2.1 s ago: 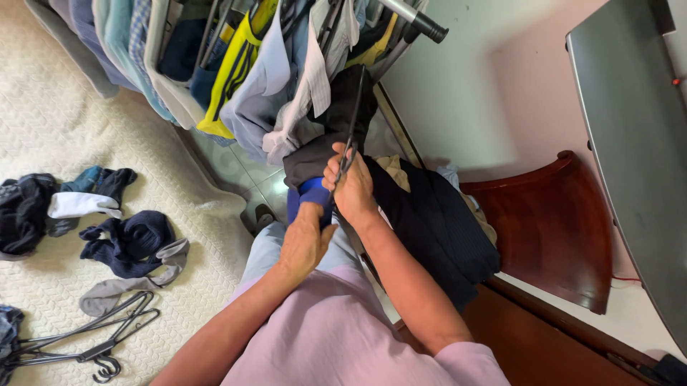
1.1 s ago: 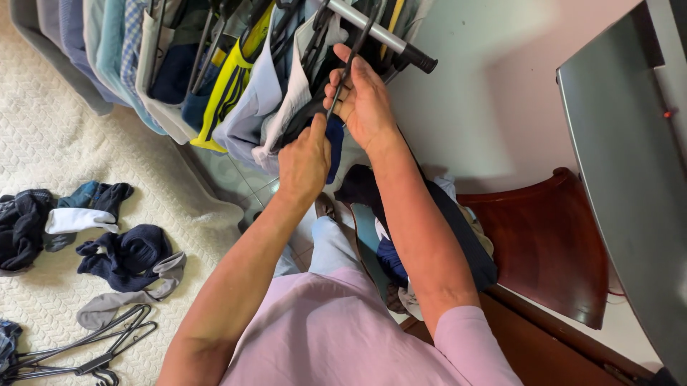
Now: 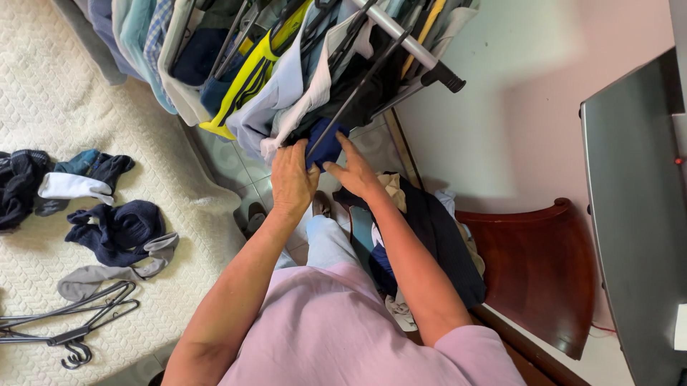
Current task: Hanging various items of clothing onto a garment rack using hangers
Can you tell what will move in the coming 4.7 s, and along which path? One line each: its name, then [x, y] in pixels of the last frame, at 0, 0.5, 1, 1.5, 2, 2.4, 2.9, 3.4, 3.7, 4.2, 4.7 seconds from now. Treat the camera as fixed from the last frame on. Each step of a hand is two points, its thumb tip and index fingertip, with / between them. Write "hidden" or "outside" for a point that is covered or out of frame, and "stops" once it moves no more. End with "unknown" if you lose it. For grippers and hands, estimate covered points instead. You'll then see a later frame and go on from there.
black and blue garment: [343, 113] [349, 136] stops
blue plaid boxer shorts: outside outside outside outside outside outside outside outside outside [31, 274] [48, 261]
left hand: [312, 165]/[306, 142] [291, 173]/[290, 155] [270, 222]/[270, 213] [250, 246]/[253, 241] [181, 293]/[191, 287] [150, 263]/[147, 262] [137, 251]/[138, 246] [25, 285]/[7, 282] [17, 286]/[14, 284] [118, 271]/[118, 271] [74, 278]/[96, 268]
right hand: [324, 162]/[338, 132] [321, 184]/[328, 171] [324, 213]/[320, 204] [290, 245]/[288, 236] [237, 261]/[238, 252] [249, 260]/[250, 254] [246, 256]/[254, 248] [235, 253]/[248, 245] [238, 259]/[251, 252] [119, 220]/[124, 226] [104, 247]/[99, 252]

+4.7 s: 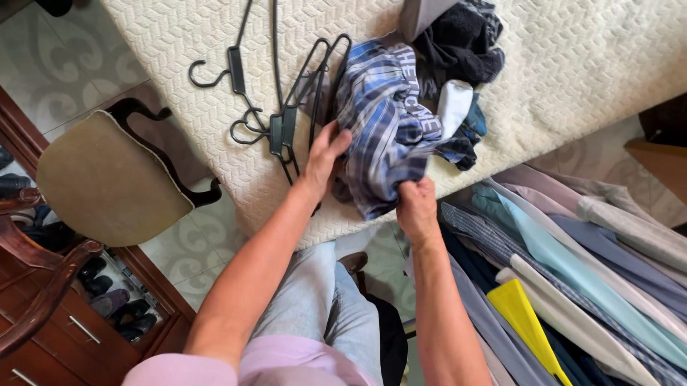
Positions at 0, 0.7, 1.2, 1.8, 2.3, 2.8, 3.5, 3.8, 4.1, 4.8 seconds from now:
blue plaid boxer shorts: [386, 123] [413, 236] [440, 283] [392, 330] [388, 291] [402, 382] outside outside outside outside
left hand: [348, 132]/[340, 123] [378, 227]/[381, 208] [367, 200]/[380, 180] [407, 294]/[426, 207] [364, 244]/[348, 238] outside/[333, 366] outside outside [182, 301]/[140, 314] outside
right hand: [393, 180]/[389, 178] [428, 254]/[447, 226] [433, 350]/[451, 363] [404, 327]/[402, 357] [434, 283]/[433, 277] [478, 296]/[485, 289] [430, 312]/[434, 274] outside outside/[483, 363] outside

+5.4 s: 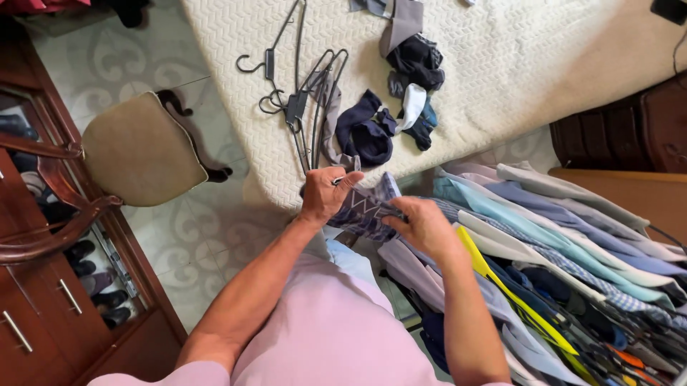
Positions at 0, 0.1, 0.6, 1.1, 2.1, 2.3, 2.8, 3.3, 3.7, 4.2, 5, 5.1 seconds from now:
blue plaid boxer shorts: [360, 209] [359, 209] [348, 220] [343, 216] [364, 173] [363, 168] [373, 182] [380, 186] [387, 186] [378, 186] [399, 216] [410, 218]
black plastic hanger: [301, 105] [301, 105] [301, 105] [301, 105] [361, 119] [404, 176] [417, 187] [399, 190] [402, 180] [440, 171] [421, 183] [412, 190]
left hand: [360, 171]/[339, 191] [346, 163]/[330, 190] [312, 155]/[311, 163] [295, 161]/[298, 159] [312, 193]/[320, 186] [358, 224]/[367, 211] [379, 236]/[380, 227] [382, 190]/[373, 195] [381, 183]/[386, 180] [333, 201]/[328, 188] [383, 192]/[370, 183] [399, 219]/[404, 187]
right hand: [384, 226]/[388, 213] [376, 227]/[381, 218] [365, 244]/[363, 233] [362, 250]/[359, 241] [377, 195]/[385, 176] [376, 190]/[380, 185] [398, 198]/[400, 191] [380, 209]/[376, 201] [407, 186]/[389, 201] [445, 179]/[423, 193] [436, 199]/[425, 223] [427, 205]/[418, 229]

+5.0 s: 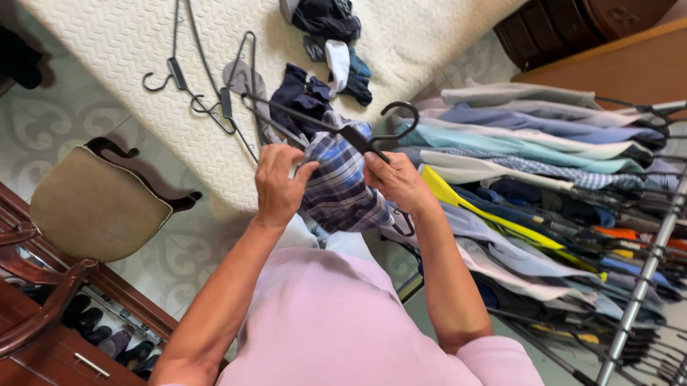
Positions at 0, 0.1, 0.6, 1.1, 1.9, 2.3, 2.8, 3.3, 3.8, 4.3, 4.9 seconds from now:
black and blue garment: [499, 295] [499, 295] [499, 295] [499, 295] [499, 295] [499, 295] [493, 253] [519, 280] stops
black plastic hanger: hidden hidden hidden [529, 318] [529, 318] [529, 318] [539, 247] [555, 282] stops
blue plaid boxer shorts: [341, 182] [350, 181] [336, 178] [358, 176] [375, 277] [370, 276] [386, 273] [438, 262] [444, 273] [470, 281] [468, 292]
black plastic hanger: [352, 142] [346, 152] [325, 169] [339, 182] [384, 278] [369, 291] [395, 286] [458, 281] [470, 303] [494, 315] [465, 311]
left hand: [318, 164]/[303, 160] [343, 184]/[334, 152] [320, 194]/[334, 175] [321, 200]/[342, 170] [338, 269]/[349, 256] [330, 300]/[343, 284] [355, 302]/[368, 288] [412, 294]/[424, 280] [416, 310]/[436, 299] [440, 314]/[456, 304] [483, 300]/[478, 292]
right hand: [367, 152]/[367, 180] [361, 161]/[363, 188] [360, 187]/[359, 198] [377, 201]/[378, 213] [512, 339]/[506, 315] [574, 311]/[585, 323] [553, 239]/[590, 259] [493, 321]/[486, 310] [505, 325]/[469, 299] [492, 312]/[492, 321] [458, 308]/[456, 306]

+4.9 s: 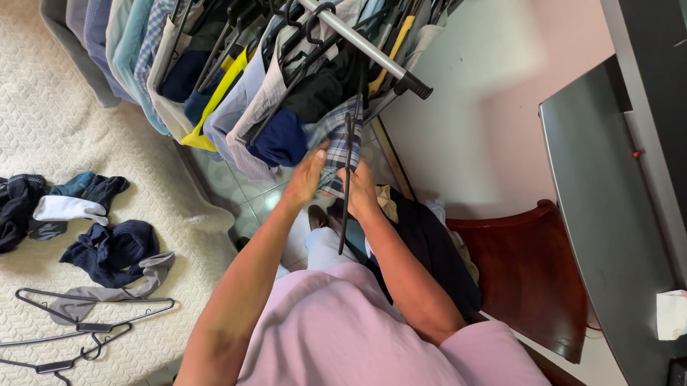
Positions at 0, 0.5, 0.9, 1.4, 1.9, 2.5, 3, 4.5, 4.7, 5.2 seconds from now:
blue plaid boxer shorts: [338, 145] [342, 131] [333, 124] [343, 106] [342, 104] [344, 103] [331, 133] stops
black plastic hanger: [349, 161] [353, 149] [348, 124] [357, 113] [350, 101] [342, 95] [321, 114] [321, 130] stops
cream knit garment: [386, 202] [386, 202] [386, 202] [386, 202] [386, 202] [386, 202] [386, 202] [377, 196] [384, 193] [408, 210]
left hand: [322, 152]/[328, 142] [323, 151]/[328, 138] [317, 137]/[323, 127] [324, 114]/[332, 106] [308, 125]/[314, 119] [328, 122]/[321, 106] [299, 149]/[297, 151] [286, 264]/[289, 262] [290, 264]/[293, 261] [383, 253]/[396, 221]
right hand: [338, 171]/[342, 167] [333, 149]/[335, 137] [331, 129]/[332, 126] [337, 107]/[341, 103] [326, 111]/[348, 102] [296, 175]/[308, 157] [296, 249]/[297, 240] [377, 202]/[378, 206] [390, 199]/[390, 199] [417, 230]/[413, 228]

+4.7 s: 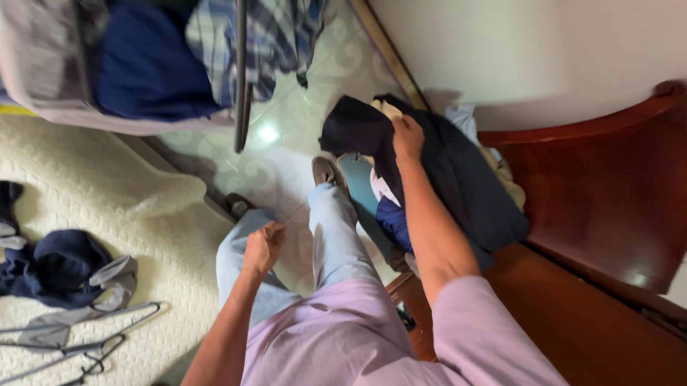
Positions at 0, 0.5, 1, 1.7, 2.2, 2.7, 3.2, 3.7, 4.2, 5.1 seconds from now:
cream knit garment: [389, 112] [447, 153] [498, 161] [461, 151] hidden outside hidden outside outside outside
dark navy garment: [456, 177] [456, 177] [459, 229] [483, 205] [502, 213] [448, 194] [448, 194] [448, 194] hidden hidden
left hand: [283, 234]/[287, 228] [401, 207]/[413, 159] [427, 221]/[415, 193] [440, 176]/[439, 182] [415, 254]/[412, 248] outside unknown
right hand: [397, 118]/[398, 117] [447, 169]/[441, 165] [536, 172]/[525, 166] [426, 197]/[437, 178] [441, 236]/[452, 229] [371, 205]/[376, 178] [158, 283]/[150, 270] [45, 363]/[44, 358] outside [57, 319]/[49, 305]

